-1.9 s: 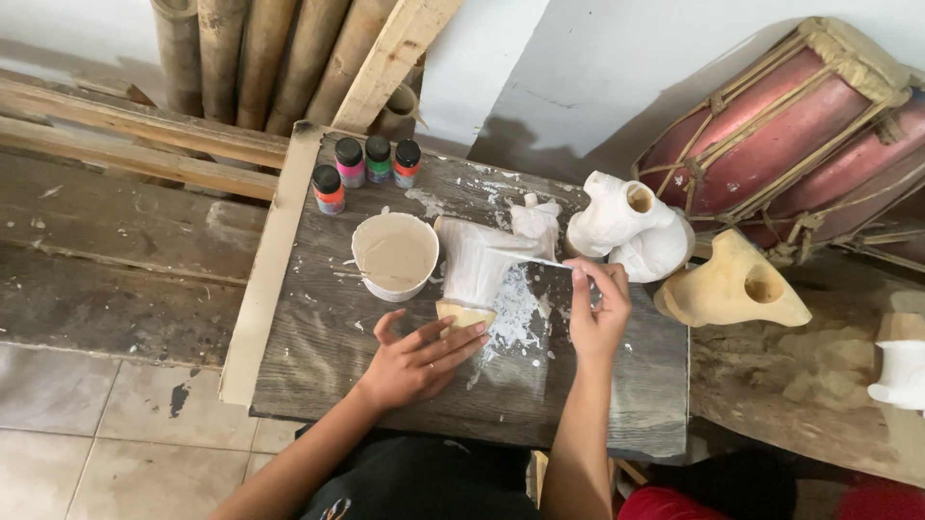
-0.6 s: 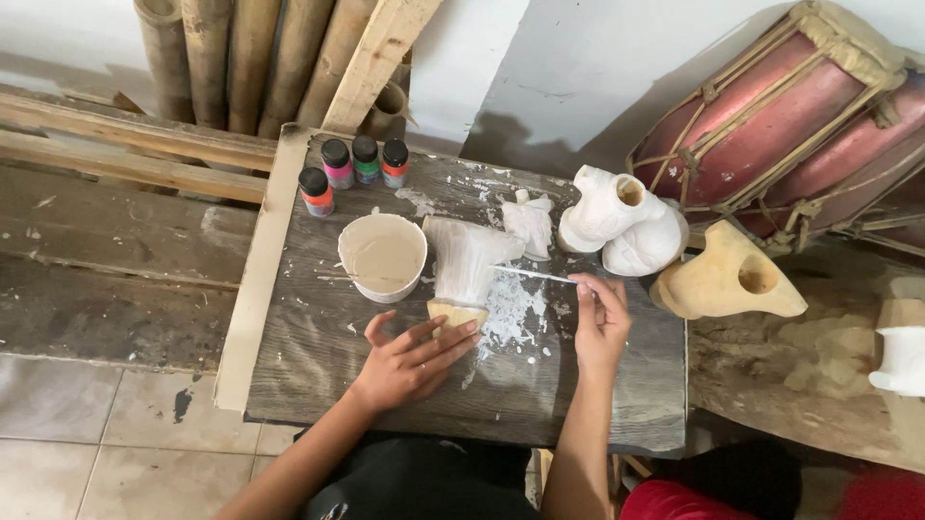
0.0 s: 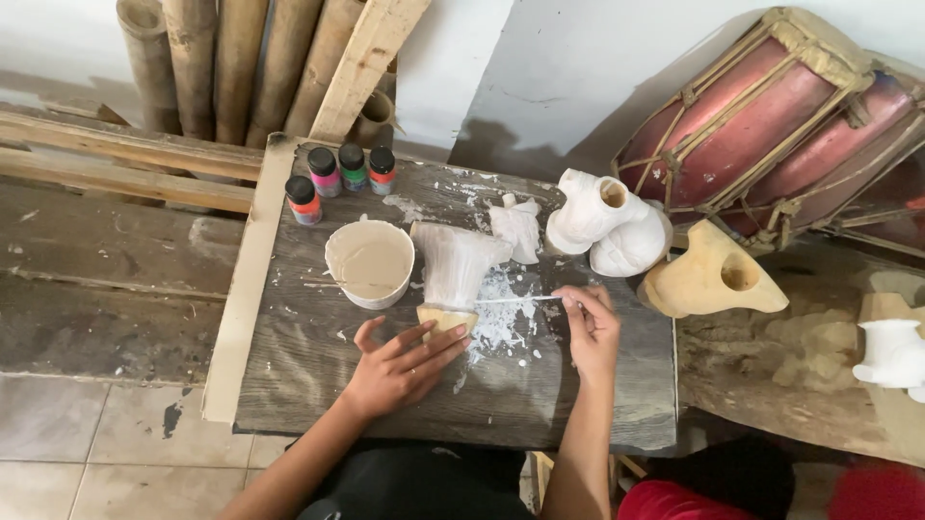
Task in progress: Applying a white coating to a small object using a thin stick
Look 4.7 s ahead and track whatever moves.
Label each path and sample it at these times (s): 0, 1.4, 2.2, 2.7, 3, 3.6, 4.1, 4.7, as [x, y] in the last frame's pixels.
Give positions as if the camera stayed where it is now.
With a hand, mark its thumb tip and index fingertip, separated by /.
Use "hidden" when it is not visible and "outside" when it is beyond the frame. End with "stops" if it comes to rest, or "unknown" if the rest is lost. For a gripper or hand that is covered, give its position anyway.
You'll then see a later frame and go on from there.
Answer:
thin white stick brush: [517, 299] [547, 269] [554, 266] [548, 274] [547, 275] [526, 248] hidden hidden
partly white-coated wooden torso: [454, 272] [453, 271] [454, 272] [453, 271] [454, 272] [453, 271] [438, 309] [438, 310]
right hand: [564, 295]/[556, 290] [589, 284]/[582, 277] [597, 287]/[590, 278] [594, 291]/[587, 282] [592, 288]/[585, 281] [583, 270]/[574, 259] [390, 229]/[379, 244] [389, 236]/[383, 250]

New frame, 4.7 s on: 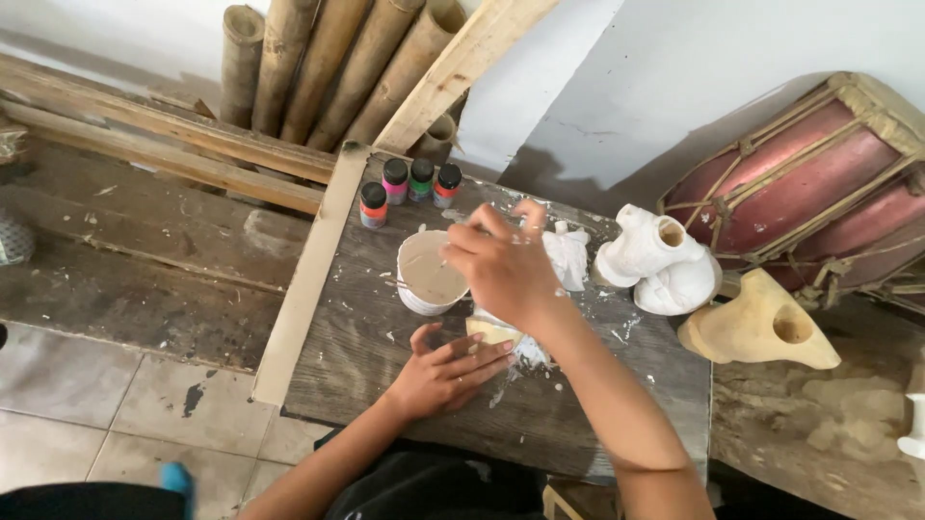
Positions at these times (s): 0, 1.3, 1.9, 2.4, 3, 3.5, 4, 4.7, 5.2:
thin white stick brush: hidden [569, 267] [566, 264] [560, 273] [550, 250] [552, 265] [546, 262] [540, 250] [539, 254]
partly white-coated wooden torso: [490, 324] [510, 287] stops
right hand: [461, 248]/[452, 260] [621, 283]/[609, 274] [618, 278]/[606, 271] [614, 287]/[601, 277] [605, 264]/[594, 256] [604, 278]/[592, 270] [598, 276]/[585, 268] [593, 262]/[581, 254] [591, 264]/[579, 256]

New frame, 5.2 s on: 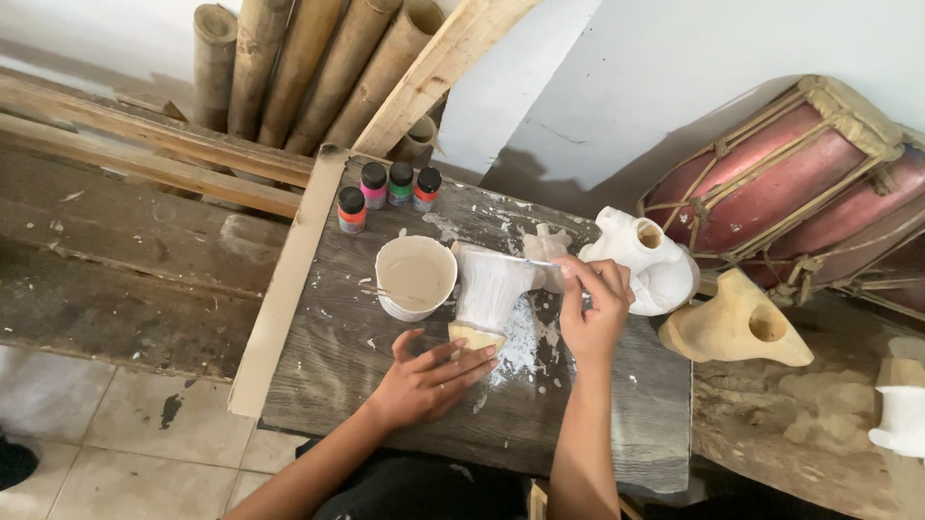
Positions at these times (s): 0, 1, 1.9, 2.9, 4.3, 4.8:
thin white stick brush: [517, 259] [513, 255] [548, 290] [553, 283] [558, 280] [544, 309]
right hand: [569, 269]/[557, 260] [564, 266]/[551, 255] [599, 306]/[590, 296] [601, 301]/[591, 293] [601, 303]/[595, 293] [589, 326]/[581, 316]

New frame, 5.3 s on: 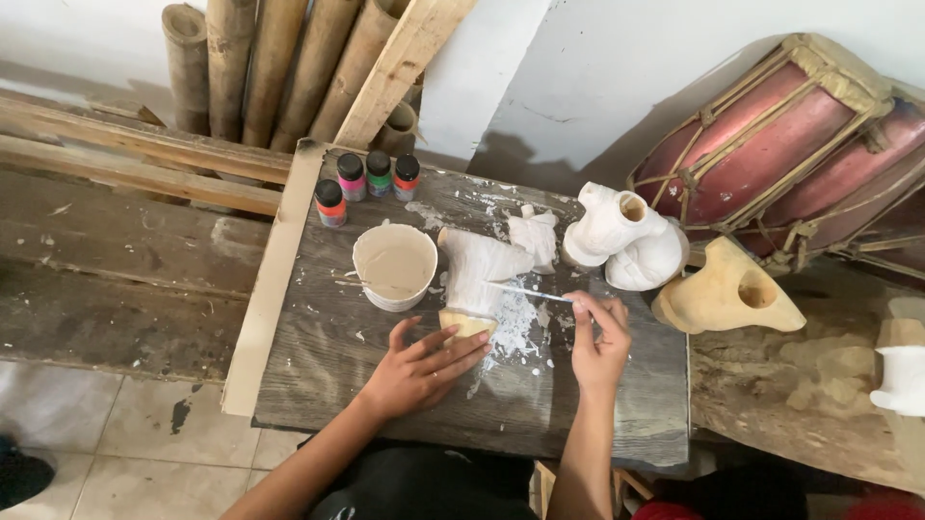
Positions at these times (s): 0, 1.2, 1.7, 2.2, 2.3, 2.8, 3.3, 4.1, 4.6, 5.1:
thin white stick brush: [529, 292] [507, 296] [502, 292] [509, 296] [519, 286] [519, 301] [520, 301] [543, 255] [545, 258] [542, 269]
right hand: [577, 303]/[569, 293] [567, 294]/[547, 291] [560, 288]/[541, 289] [565, 290]/[548, 285] [576, 284]/[561, 277] [573, 297]/[562, 292] [571, 295]/[561, 288] [587, 267]/[579, 261] stops

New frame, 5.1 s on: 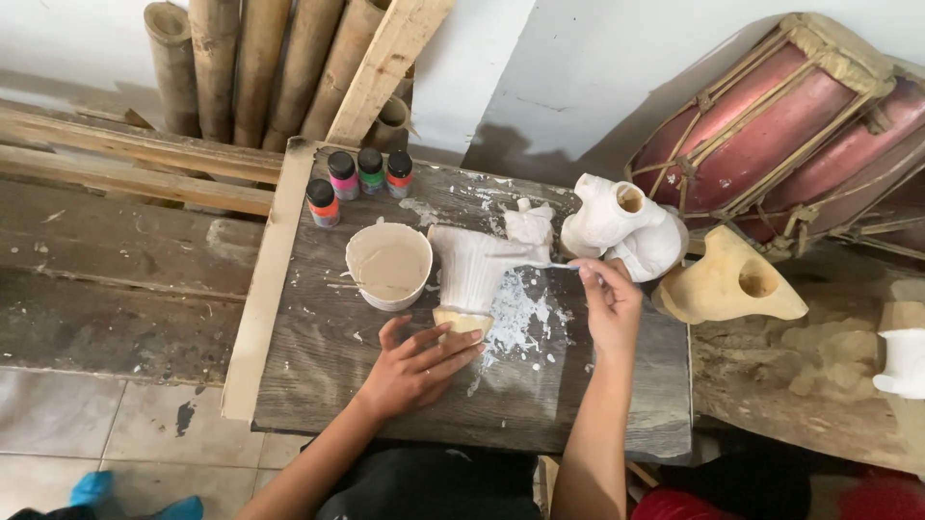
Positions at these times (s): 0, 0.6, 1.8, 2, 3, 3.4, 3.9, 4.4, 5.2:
thin white stick brush: [538, 264] [550, 252] [544, 277] [554, 252] [552, 248] [558, 252] [558, 270] [564, 258] [556, 255]
right hand: [580, 267]/[575, 259] [594, 265]/[589, 257] [587, 275]/[584, 270] [598, 265]/[594, 257] [599, 260]/[592, 252] [601, 265]/[597, 255] [604, 272]/[597, 266] [616, 271]/[609, 264] [606, 267]/[599, 259]

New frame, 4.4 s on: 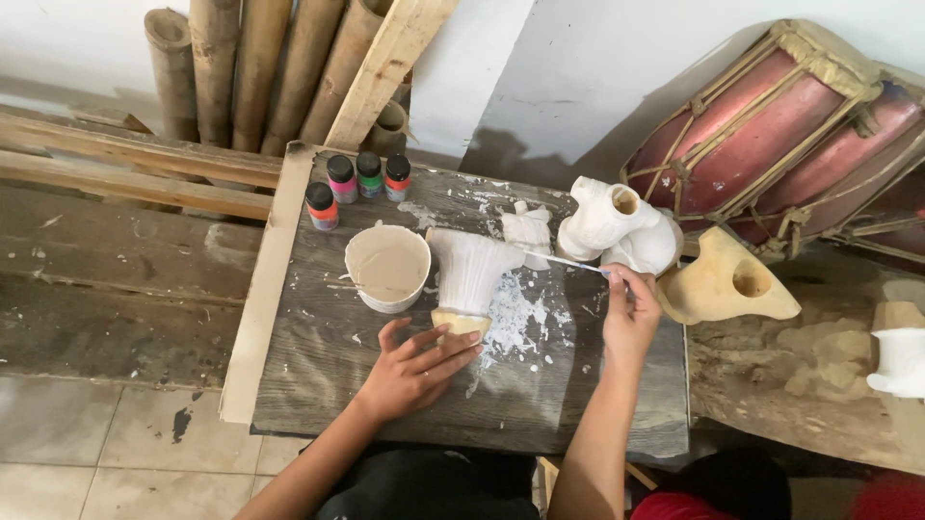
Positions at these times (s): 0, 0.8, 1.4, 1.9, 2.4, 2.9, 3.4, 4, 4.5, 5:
thin white stick brush: [561, 260] [554, 257] [520, 239] [518, 257] [516, 243] [492, 252] [484, 255] [585, 275] [589, 287] [600, 287]
partly white-coated wooden torso: [468, 277] [470, 278] [476, 279] [477, 278] [476, 277] [473, 278] [473, 279] [478, 285] [481, 287] [486, 284]
left hand: [448, 363]/[476, 354] [449, 363]/[476, 354] [456, 366]/[487, 355] [454, 366]/[487, 354] [456, 367]/[488, 354] [457, 367]/[489, 356] [456, 368]/[488, 355] [461, 354]/[463, 330] [465, 358]/[478, 336] [468, 356]/[480, 331]
right hand: [612, 272]/[605, 265] [603, 268]/[596, 261] [564, 244]/[556, 239] [567, 252]/[553, 249] [570, 247]/[555, 242] [546, 255]/[529, 257] [550, 259]/[522, 261] [633, 307]/[627, 296] [635, 320]/[631, 312] [643, 322]/[640, 311]

